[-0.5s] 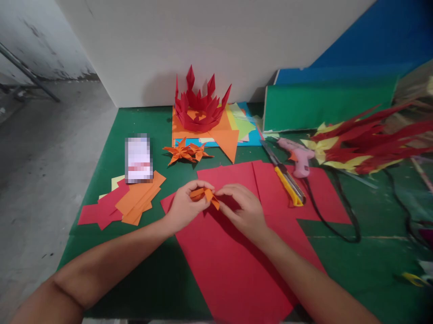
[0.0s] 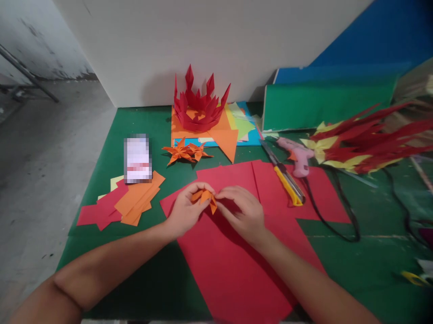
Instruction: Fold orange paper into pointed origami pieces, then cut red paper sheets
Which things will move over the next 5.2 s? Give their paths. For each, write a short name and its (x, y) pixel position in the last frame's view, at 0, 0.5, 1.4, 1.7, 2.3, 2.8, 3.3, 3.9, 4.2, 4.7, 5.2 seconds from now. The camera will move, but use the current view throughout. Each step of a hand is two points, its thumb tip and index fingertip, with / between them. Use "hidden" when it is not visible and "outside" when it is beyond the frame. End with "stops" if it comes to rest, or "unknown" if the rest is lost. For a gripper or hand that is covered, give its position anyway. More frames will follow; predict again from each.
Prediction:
left hand: (212, 198)/(212, 194) (215, 197)/(211, 191) (218, 201)/(212, 197) (220, 201)/(212, 198) (217, 197)/(211, 194) (222, 202)/(211, 198) (219, 198)/(208, 195) (217, 199)/(205, 190) (212, 198)/(207, 191) (216, 197)/(203, 184) (217, 194)/(205, 182)
right hand: (217, 200)/(216, 201) (220, 198)/(216, 195) (221, 200)/(222, 205) (222, 197)/(228, 207) (219, 195)/(221, 198) (219, 196)/(224, 206) (219, 193)/(222, 205) (217, 197)/(220, 201) (216, 202)/(219, 194) (219, 202)/(218, 199) (222, 207)/(220, 204)

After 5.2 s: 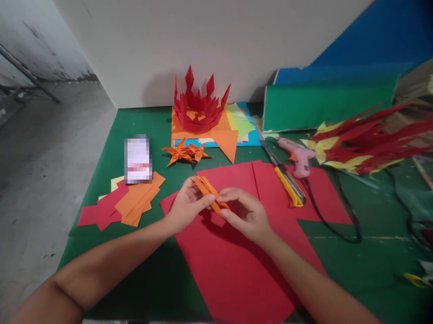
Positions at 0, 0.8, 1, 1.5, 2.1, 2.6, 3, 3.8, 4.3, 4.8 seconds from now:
left hand: (217, 194)/(205, 183) (214, 196)/(198, 183) (213, 194)/(197, 182) (217, 197)/(202, 181) (217, 200)/(205, 182) (217, 197)/(207, 185) (219, 201)/(206, 186) (215, 196)/(207, 188) (217, 200)/(213, 195) (215, 192)/(210, 197)
right hand: (222, 207)/(220, 204) (213, 202)/(216, 204) (215, 201)/(216, 203) (219, 195)/(220, 206) (219, 196)/(220, 207) (218, 196)/(220, 197) (215, 200)/(220, 201) (212, 205)/(217, 201) (222, 196)/(223, 190) (223, 197)/(221, 193)

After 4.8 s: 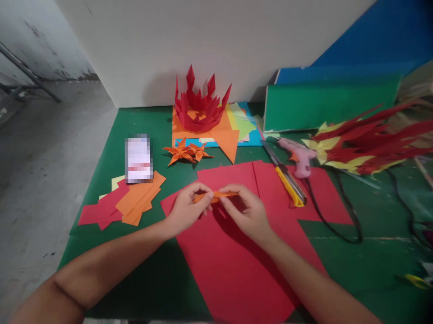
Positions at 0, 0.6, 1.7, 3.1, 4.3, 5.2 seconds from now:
folded orange origami piece: (216, 196) (215, 200) (212, 194) (210, 192) stops
left hand: (216, 192)/(210, 197) (217, 194)/(211, 200) (215, 189)/(210, 197) (216, 191)/(215, 188) stops
right hand: (224, 197)/(222, 193) (223, 199)/(218, 199) (222, 196)/(221, 196) (222, 200)/(217, 204) (215, 207)/(217, 197) (221, 206)/(213, 201)

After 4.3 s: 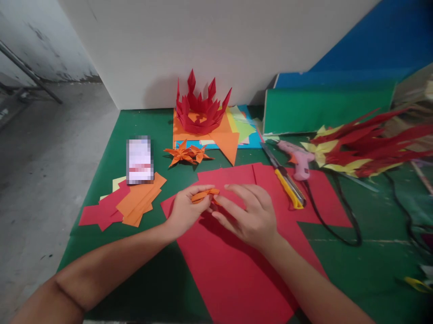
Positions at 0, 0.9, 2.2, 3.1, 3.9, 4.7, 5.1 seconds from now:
folded orange origami piece: (208, 194) (209, 196) (208, 197) (210, 201) (212, 204) (216, 201) (214, 200)
left hand: (214, 196)/(214, 189) (216, 191)/(214, 190) (214, 201)/(213, 191) (217, 204)/(211, 193) (218, 206)/(215, 199) (220, 202)/(217, 196) (220, 199)/(215, 194)
right hand: (215, 209)/(218, 199) (221, 207)/(214, 203) (220, 203)/(221, 197) (220, 203)/(218, 202) (218, 205)/(223, 207) (226, 199)/(226, 209) (220, 200)/(223, 205)

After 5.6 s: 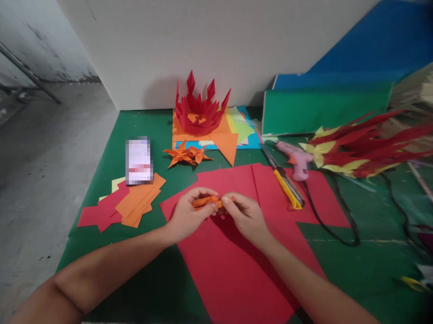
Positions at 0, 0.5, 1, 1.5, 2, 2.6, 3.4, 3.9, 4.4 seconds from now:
left hand: (221, 203)/(215, 196) (220, 203)/(217, 194) (217, 204)/(216, 192) (222, 206)/(211, 198) (218, 197)/(205, 181) (218, 200)/(203, 184) (214, 194)/(198, 181) (217, 199)/(203, 190) (221, 202)/(206, 194)
right hand: (222, 197)/(220, 211) (219, 202)/(226, 212) (218, 204)/(215, 197) (223, 203)/(223, 207) (221, 206)/(223, 207) (217, 202)/(220, 205) (215, 201)/(223, 214) (221, 197)/(219, 196) (222, 200)/(217, 201)

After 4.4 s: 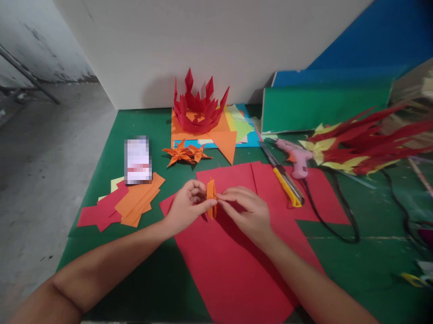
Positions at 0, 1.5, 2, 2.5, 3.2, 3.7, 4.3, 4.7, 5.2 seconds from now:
left hand: (220, 201)/(205, 192) (218, 204)/(213, 190) (214, 208)/(215, 191) (217, 209)/(216, 191) (212, 200)/(217, 199) (206, 201)/(212, 207) (212, 201)/(216, 198) (208, 203)/(213, 204) (207, 202)/(210, 205)

